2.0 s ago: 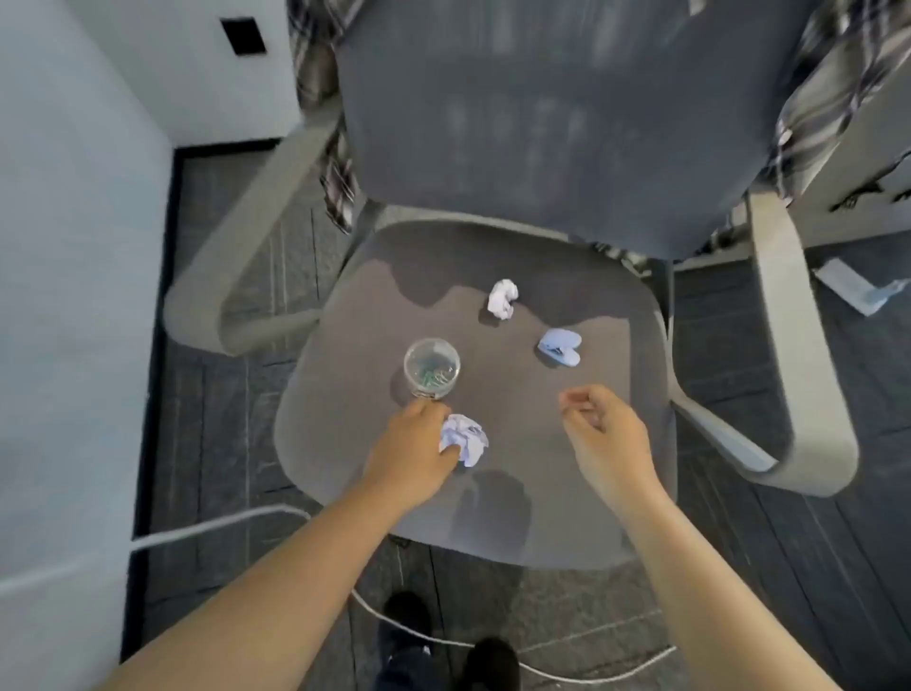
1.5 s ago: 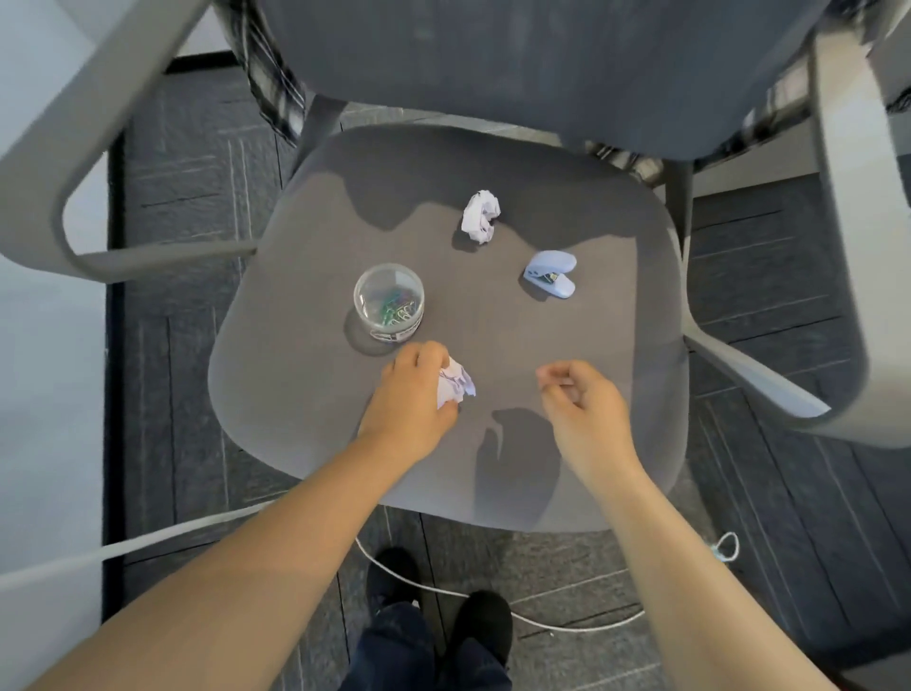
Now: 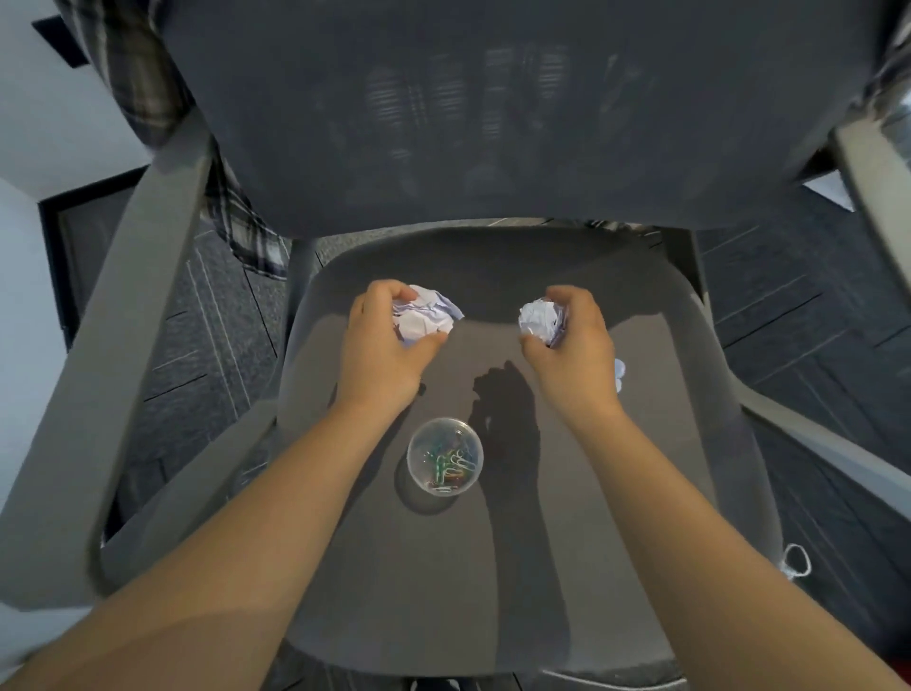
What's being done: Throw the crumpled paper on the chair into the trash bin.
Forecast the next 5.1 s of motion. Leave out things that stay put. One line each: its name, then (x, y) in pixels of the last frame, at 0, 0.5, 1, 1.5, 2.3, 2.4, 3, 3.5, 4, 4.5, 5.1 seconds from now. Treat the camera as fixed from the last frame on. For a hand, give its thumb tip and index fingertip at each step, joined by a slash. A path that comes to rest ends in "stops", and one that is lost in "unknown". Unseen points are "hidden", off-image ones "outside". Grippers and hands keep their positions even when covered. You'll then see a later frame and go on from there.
large crumpled paper ball: (424, 315) (894, 556) hidden hidden outside outside outside outside hidden hidden hidden
crumpled paper ball: (541, 321) outside hidden hidden outside outside outside outside hidden hidden hidden
left hand: (440, 328)/(415, 291) (810, 520)/outside unknown
right hand: (529, 328)/(544, 286) outside unknown

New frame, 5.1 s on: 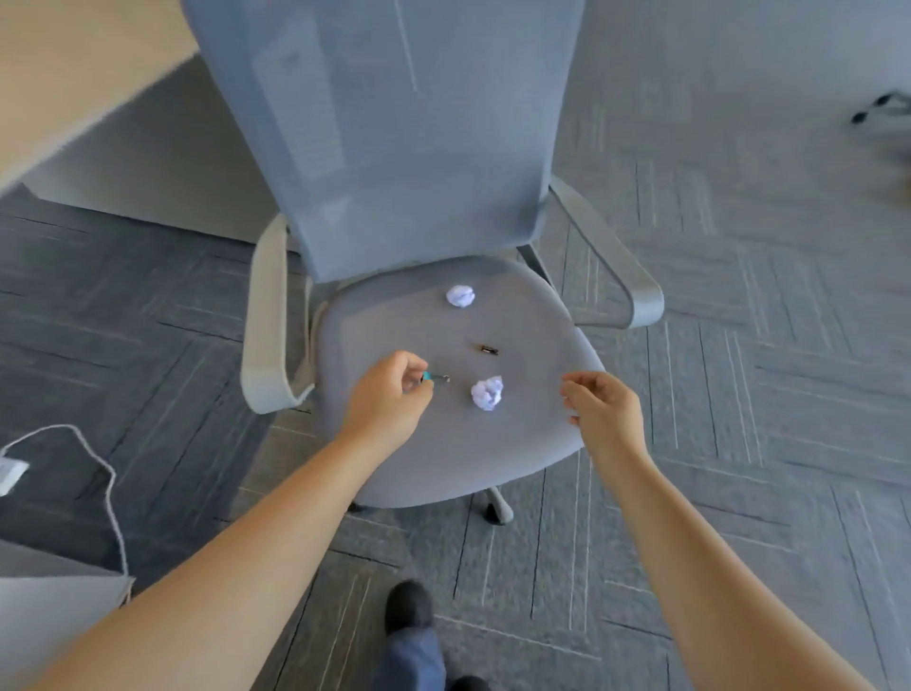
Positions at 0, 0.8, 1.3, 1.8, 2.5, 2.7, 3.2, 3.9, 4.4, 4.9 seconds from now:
crumpled paper ball: (487, 393) (489, 393) (426, 306) (407, 296) (373, 228) (292, 198) outside outside outside outside
crumpled paper ball: (460, 295) (460, 295) (460, 295) (460, 298) (432, 217) (370, 182) (26, 252) outside outside outside
left hand: (426, 373)/(426, 361) (487, 403)/(486, 385) (431, 311)/(422, 299) (416, 298)/(415, 288) (393, 235)/(380, 215) (321, 206)/(296, 177) outside outside outside outside
right hand: (566, 381)/(554, 378) (541, 396)/(538, 391) (497, 321)/(493, 319) (460, 303)/(464, 280) (422, 216)/(428, 203) (356, 181)/(363, 166) outside outside outside outside

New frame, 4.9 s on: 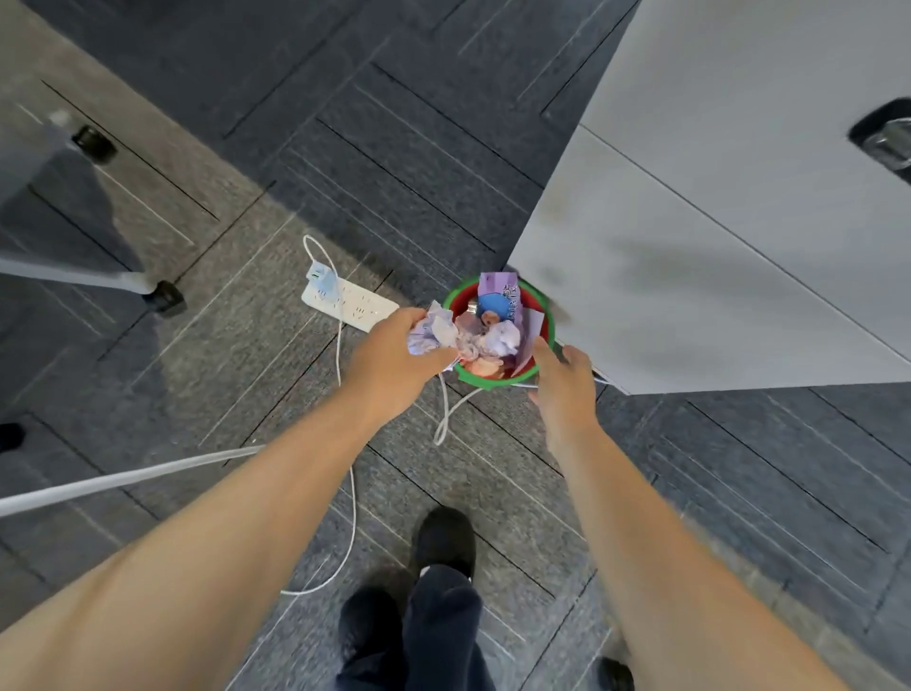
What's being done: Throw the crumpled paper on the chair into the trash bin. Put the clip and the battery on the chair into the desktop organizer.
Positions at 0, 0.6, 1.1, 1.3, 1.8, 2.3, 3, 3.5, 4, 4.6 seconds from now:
crumpled paper ball: (433, 331) (497, 336) hidden hidden hidden hidden hidden hidden hidden hidden
left hand: (455, 347)/(435, 315) (484, 346)/(477, 330) unknown
right hand: (533, 337)/(543, 342) (594, 388)/(586, 383) unknown

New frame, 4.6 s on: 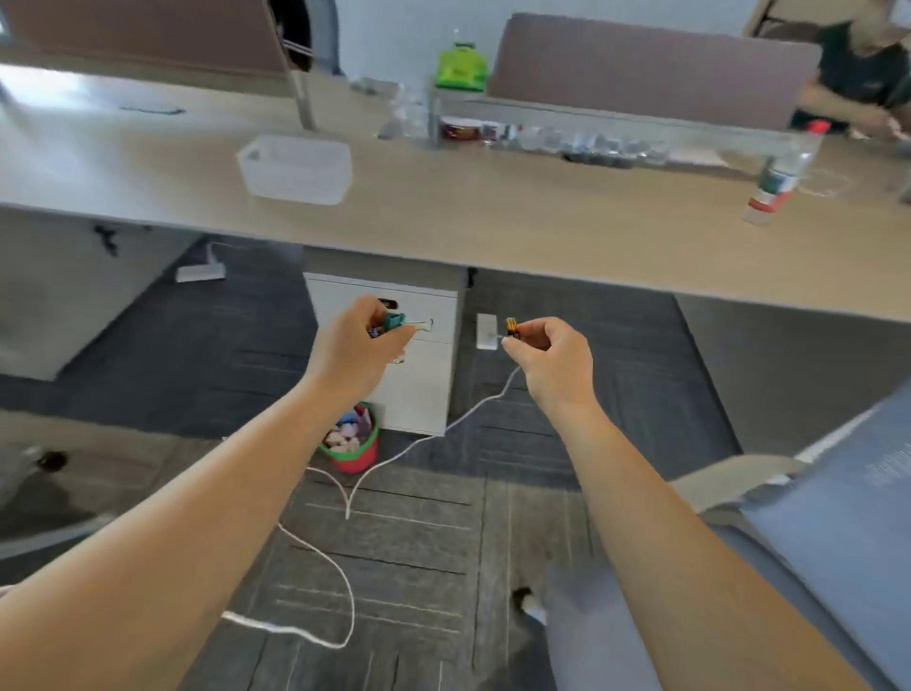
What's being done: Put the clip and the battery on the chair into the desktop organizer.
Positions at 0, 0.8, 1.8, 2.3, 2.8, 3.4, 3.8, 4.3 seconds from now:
bunch of binder clips: (390, 323) (176, 222) (263, 132) (279, 152) (292, 168) stops
black and gold battery: (512, 329) (291, 189) (313, 131) (320, 147) (300, 144) (270, 167) stops
left hand: (412, 317)/(396, 326) (169, 206)/(177, 214) (257, 125)/(253, 126) (299, 153)/(298, 147) (247, 113)/(254, 118) (224, 129)/(232, 133) (197, 108)/(206, 113) (20, 148)/(30, 153)
right hand: (505, 331)/(509, 331) (284, 190)/(287, 191) (308, 132)/(308, 131) (317, 147)/(316, 146) (294, 141)/(297, 145) (271, 141)/(271, 146) (235, 104)/(229, 100) (87, 142)/(85, 138)

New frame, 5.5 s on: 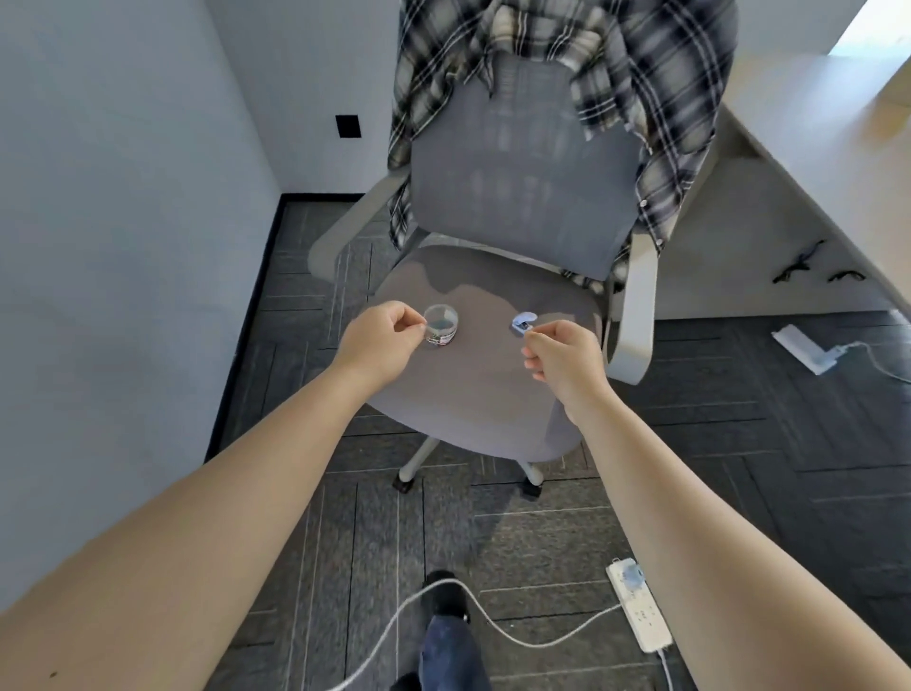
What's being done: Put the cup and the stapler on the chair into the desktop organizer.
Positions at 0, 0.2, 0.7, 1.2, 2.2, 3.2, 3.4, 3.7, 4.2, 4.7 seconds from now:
clear plastic cup of paper clips: (440, 323) (440, 323) (440, 323) (465, 308) (518, 253) outside outside outside outside outside
small light blue stapler: (524, 322) (524, 322) (524, 322) (523, 321) (576, 271) outside hidden hidden hidden hidden
left hand: (421, 317)/(426, 319) (415, 299)/(417, 300) (452, 324)/(433, 291) (470, 319)/(463, 289) (527, 260)/(521, 223) outside outside unknown
right hand: (531, 334)/(522, 342) (512, 312)/(504, 316) (485, 325)/(480, 321) (509, 319)/(509, 313) (573, 256)/(578, 258) outside unknown

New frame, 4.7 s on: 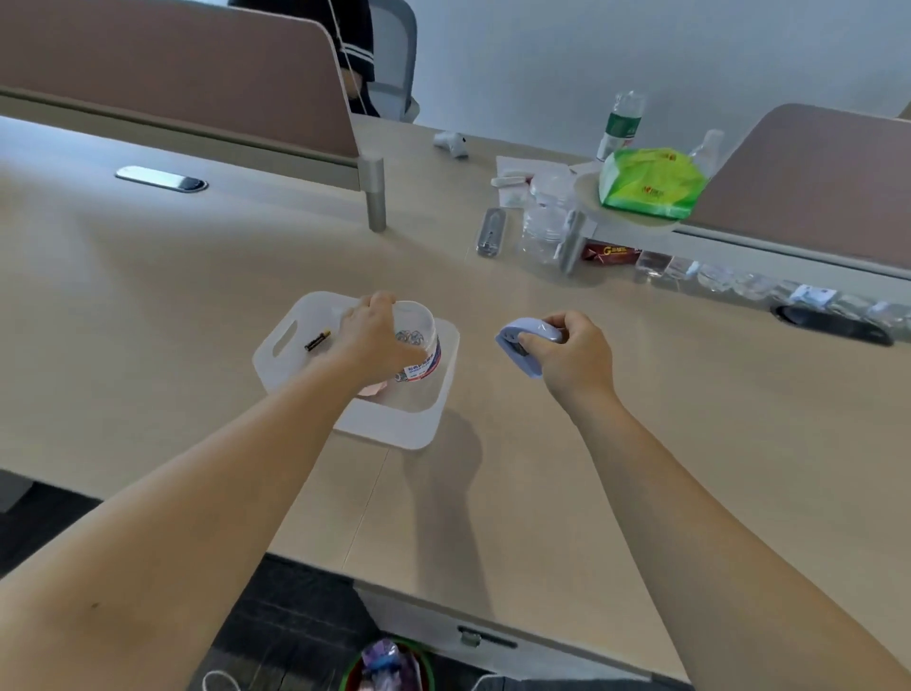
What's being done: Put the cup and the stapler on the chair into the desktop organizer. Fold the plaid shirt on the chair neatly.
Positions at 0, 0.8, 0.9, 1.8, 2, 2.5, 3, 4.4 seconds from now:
clear plastic cup of paper clips: (413, 341) (416, 360) (413, 363) (413, 363) (413, 363) (413, 363) (413, 363) hidden
small light blue stapler: (527, 343) (494, 333) (476, 328) (347, 370) (358, 372) (358, 372) (358, 372) hidden
left hand: (423, 348)/(392, 300) (421, 353)/(406, 320) (403, 331)/(393, 312) (299, 315)/(307, 310) (298, 315)/(305, 309) (189, 290)/(201, 287) outside unknown
right hand: (520, 327)/(536, 328) (490, 327)/(500, 322) (474, 325)/(484, 319) (363, 365)/(357, 353) (367, 345)/(366, 328) (280, 282)/(276, 284) outside unknown

